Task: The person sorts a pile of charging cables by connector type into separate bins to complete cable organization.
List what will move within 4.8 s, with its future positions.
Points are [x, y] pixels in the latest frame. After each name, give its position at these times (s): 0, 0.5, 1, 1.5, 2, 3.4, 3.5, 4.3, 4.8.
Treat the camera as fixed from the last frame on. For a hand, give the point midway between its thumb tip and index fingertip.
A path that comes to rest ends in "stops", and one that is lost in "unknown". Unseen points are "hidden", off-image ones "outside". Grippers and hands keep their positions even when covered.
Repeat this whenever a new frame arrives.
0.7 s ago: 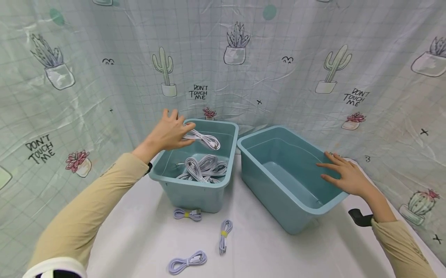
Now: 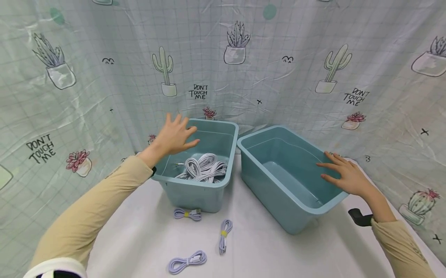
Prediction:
lavender coiled cable: [187, 262] [187, 262] [187, 262] [187, 262] [187, 262] [187, 260] [188, 259] [194, 242] [201, 230]
left hand: [194, 136] [195, 146] [189, 174] [183, 209] [185, 251] [184, 260] [185, 260] [191, 243] [197, 232]

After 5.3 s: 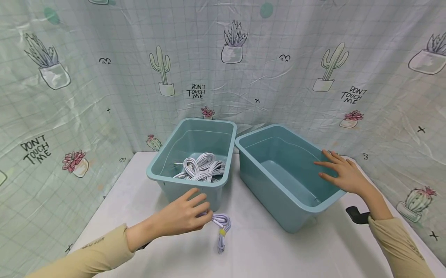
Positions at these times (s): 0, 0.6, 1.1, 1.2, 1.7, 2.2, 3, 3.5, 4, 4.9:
lavender coiled cable: [212, 219] [228, 187] [240, 160] [244, 155] [259, 143] [273, 142] [289, 148] [278, 172] stops
left hand: [206, 217] [221, 187] [234, 159] [236, 155] [252, 142] [267, 140] [286, 147] [286, 146] [276, 147] [236, 165]

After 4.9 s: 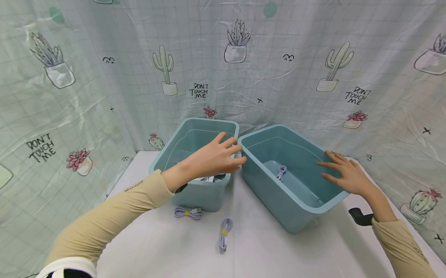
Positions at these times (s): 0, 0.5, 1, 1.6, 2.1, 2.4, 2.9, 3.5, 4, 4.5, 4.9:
lavender cable with yellow tie: [224, 234] [224, 234] [224, 234] [224, 234] [224, 234] [224, 234] [224, 235] [223, 236] [225, 236] [230, 235] [242, 228]
left hand: [238, 165] [221, 187] [212, 206] [215, 234] [221, 239] [225, 238] [223, 235] [220, 235] [222, 235] [228, 233] [239, 224]

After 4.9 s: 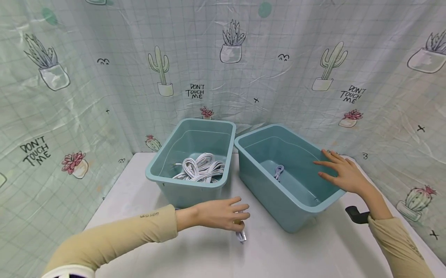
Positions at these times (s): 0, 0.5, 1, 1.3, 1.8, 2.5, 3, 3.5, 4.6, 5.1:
lavender cable with yellow tie: [238, 228] [252, 213] [260, 189] [263, 176] [271, 160] [278, 148] [281, 145] [284, 149] hidden hidden
left hand: [237, 224] [250, 209] [255, 185] [258, 173] [265, 160] [273, 148] [278, 145] [280, 143] [265, 157] [236, 171]

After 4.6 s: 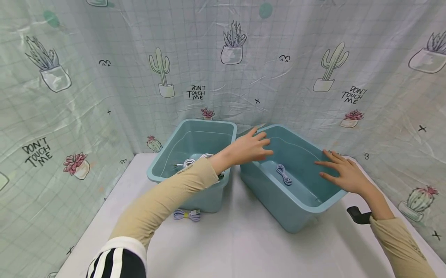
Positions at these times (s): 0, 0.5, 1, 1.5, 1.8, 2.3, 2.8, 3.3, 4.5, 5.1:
lavender cable with yellow tie: [187, 215] [187, 215] [187, 215] [187, 215] [187, 215] [187, 215] [187, 215] [184, 217] [185, 224] [195, 229]
left hand: [266, 157] [237, 172] [205, 181] [188, 196] [182, 208] [182, 216] [181, 219] [178, 217] [179, 222] [187, 226]

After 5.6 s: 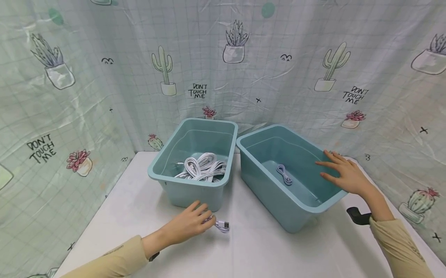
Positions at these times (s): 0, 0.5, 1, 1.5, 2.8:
lavender cable with yellow tie: [216, 224] [244, 222] [262, 198] [274, 165] [296, 143]
left hand: [208, 223] [235, 217] [252, 193] [262, 159] [287, 138]

